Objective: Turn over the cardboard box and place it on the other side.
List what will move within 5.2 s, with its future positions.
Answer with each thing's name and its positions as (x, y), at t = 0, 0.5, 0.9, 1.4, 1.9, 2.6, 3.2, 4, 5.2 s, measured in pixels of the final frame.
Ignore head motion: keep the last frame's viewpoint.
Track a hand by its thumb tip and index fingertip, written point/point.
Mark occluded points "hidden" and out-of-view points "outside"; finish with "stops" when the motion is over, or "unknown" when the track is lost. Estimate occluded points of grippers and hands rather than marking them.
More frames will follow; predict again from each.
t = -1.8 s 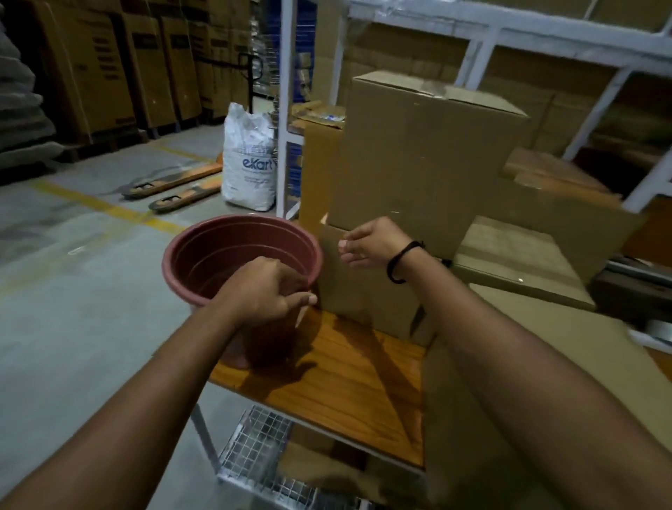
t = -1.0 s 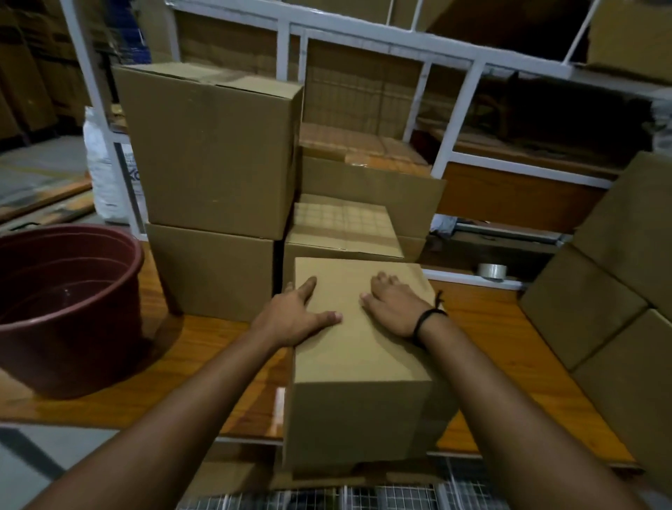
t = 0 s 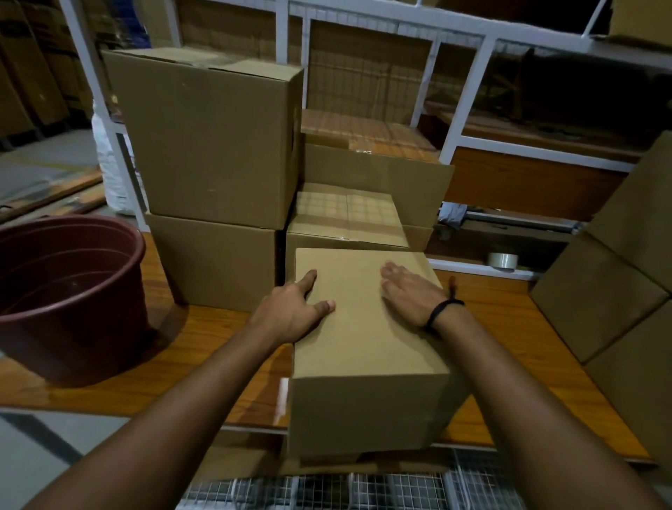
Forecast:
small brown cardboard box: (368, 352) (371, 361) (378, 362) (392, 354) (391, 379) (439, 370) (427, 376) (491, 369) (570, 299)
left hand: (332, 297)/(313, 263) (329, 297)/(312, 264) (330, 303)/(316, 266) (358, 298)/(327, 243) (385, 287)/(363, 258) (364, 343)/(335, 301) (359, 310)/(357, 284) (444, 326)/(419, 283) (546, 266)/(517, 245)
right hand: (383, 278)/(382, 263) (384, 309)/(375, 287) (424, 317)/(430, 285) (460, 340)/(470, 302) (398, 298)/(401, 272) (494, 271)/(471, 287) (477, 329)/(472, 311) (520, 341)/(531, 308) (597, 275)/(599, 266)

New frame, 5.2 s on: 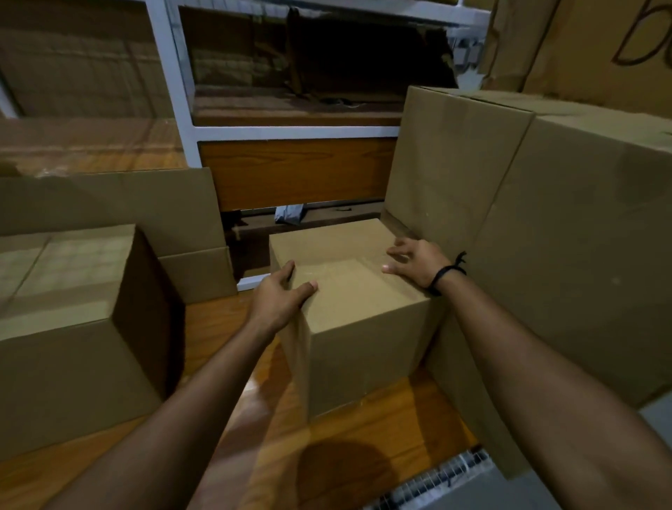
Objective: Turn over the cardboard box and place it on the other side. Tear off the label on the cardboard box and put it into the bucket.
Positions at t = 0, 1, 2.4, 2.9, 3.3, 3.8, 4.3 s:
small brown cardboard box: (79, 336) (79, 336) (115, 382) (115, 399) (115, 395) (115, 400) (138, 405)
left hand: (315, 280)/(288, 257) (314, 284)/(293, 256) outside outside outside outside outside
right hand: (381, 268)/(389, 252) (372, 268)/(381, 255) (100, 440)/(142, 357) (118, 455)/(154, 369) (109, 366)/(139, 325) (114, 399)/(136, 343) (99, 372)/(145, 301)

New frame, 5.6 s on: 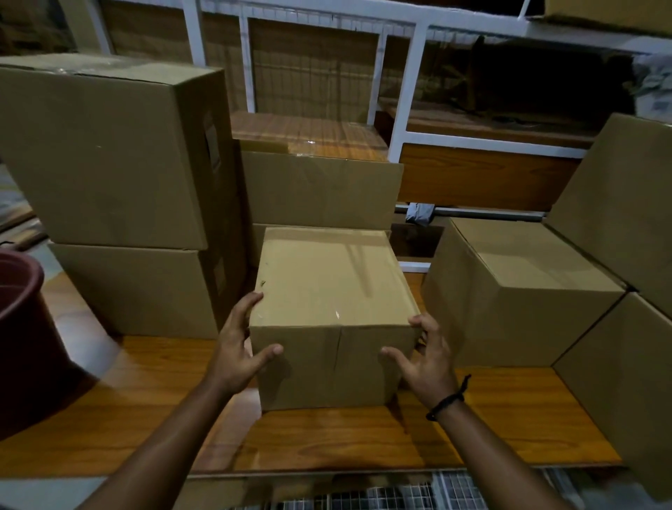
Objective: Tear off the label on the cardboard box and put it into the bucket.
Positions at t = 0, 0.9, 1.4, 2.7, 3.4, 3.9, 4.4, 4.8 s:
small brown cardboard box: (332, 318) (336, 319) (346, 332) (337, 320) (311, 303) (330, 303) (352, 318) (354, 319)
left hand: (281, 342)/(261, 289) (287, 281)/(287, 274) (294, 285)/(261, 254) (320, 343)/(304, 298) (262, 326)/(248, 292) (308, 291)/(304, 226) (306, 348)/(282, 305) (341, 331)/(325, 284)
right hand: (380, 348)/(409, 318) (390, 333)/(397, 279) (389, 280)/(407, 234) (377, 362)/(406, 318) (364, 367)/(396, 320) (400, 329)/(418, 297) (410, 337)/(417, 302) (405, 340)/(423, 300)

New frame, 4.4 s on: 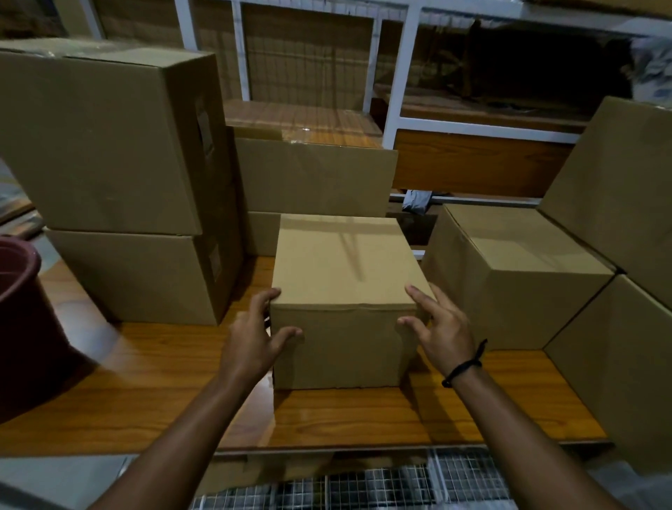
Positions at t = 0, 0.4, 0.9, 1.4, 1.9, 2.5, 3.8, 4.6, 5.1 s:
small brown cardboard box: (344, 301) (346, 301) (320, 293) (300, 300) (320, 269) (340, 294) (304, 288) (354, 298) (352, 308)
left hand: (299, 329)/(275, 289) (333, 313)/(317, 267) (294, 303)/(269, 275) (349, 303)/(360, 239) (341, 279)/(333, 217) (312, 317)/(276, 271) (307, 304)/(285, 250) (302, 311)/(293, 279) (311, 322)/(298, 278)
right hand: (401, 319)/(409, 285) (396, 321)/(413, 282) (368, 328)/(404, 284) (354, 330)/(373, 290) (373, 308)/(396, 279) (370, 305)/(391, 269) (367, 347)/(389, 295) (402, 328)/(404, 290) (391, 290)/(391, 287)

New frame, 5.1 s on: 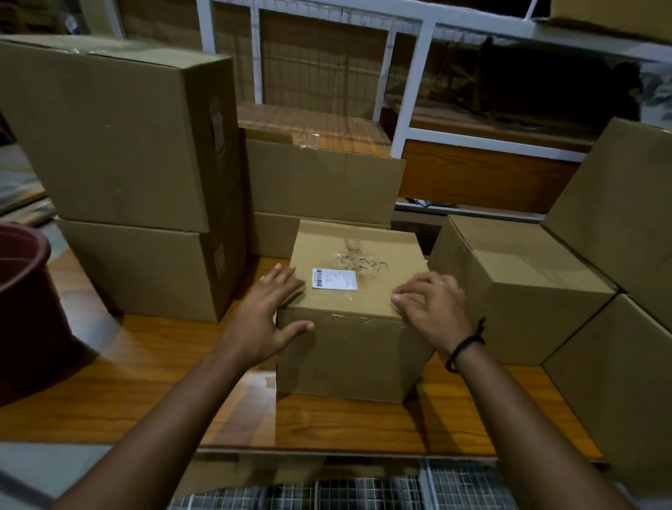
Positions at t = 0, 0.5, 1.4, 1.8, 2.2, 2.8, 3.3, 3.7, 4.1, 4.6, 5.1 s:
right hand: (393, 296)/(393, 294) (350, 294)/(352, 272) (345, 293)/(327, 258) (326, 287)/(316, 269) (330, 286)/(313, 268) (331, 286)/(312, 267) (337, 287)/(329, 257) (348, 293)/(353, 272) (347, 295)/(349, 274) (347, 295)/(348, 275) (328, 282)/(319, 262)

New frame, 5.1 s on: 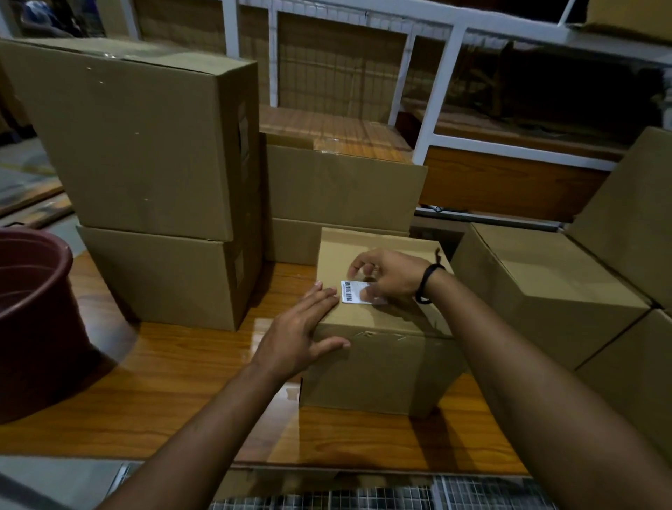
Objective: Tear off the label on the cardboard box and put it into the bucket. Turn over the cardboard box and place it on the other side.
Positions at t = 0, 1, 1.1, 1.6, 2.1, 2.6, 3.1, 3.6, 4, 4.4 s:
white barcode label: (360, 292) (364, 294) (364, 293) (388, 276) (378, 281) (300, 299) (81, 298) outside hidden hidden
left hand: (348, 340)/(335, 290) (347, 339)/(338, 290) (348, 341)/(338, 291) (345, 342)/(336, 294) (362, 306)/(343, 272) (277, 312)/(274, 307) (17, 332)/(4, 320) outside outside (247, 352)/(246, 309)
right hand: (359, 296)/(348, 274) (359, 304)/(344, 280) (360, 305)/(347, 281) (388, 285)/(390, 274) (368, 270)/(364, 271) (308, 296)/(315, 287) (103, 311)/(105, 302) outside/(13, 283) (29, 274)/(32, 273) (296, 259)/(295, 255)

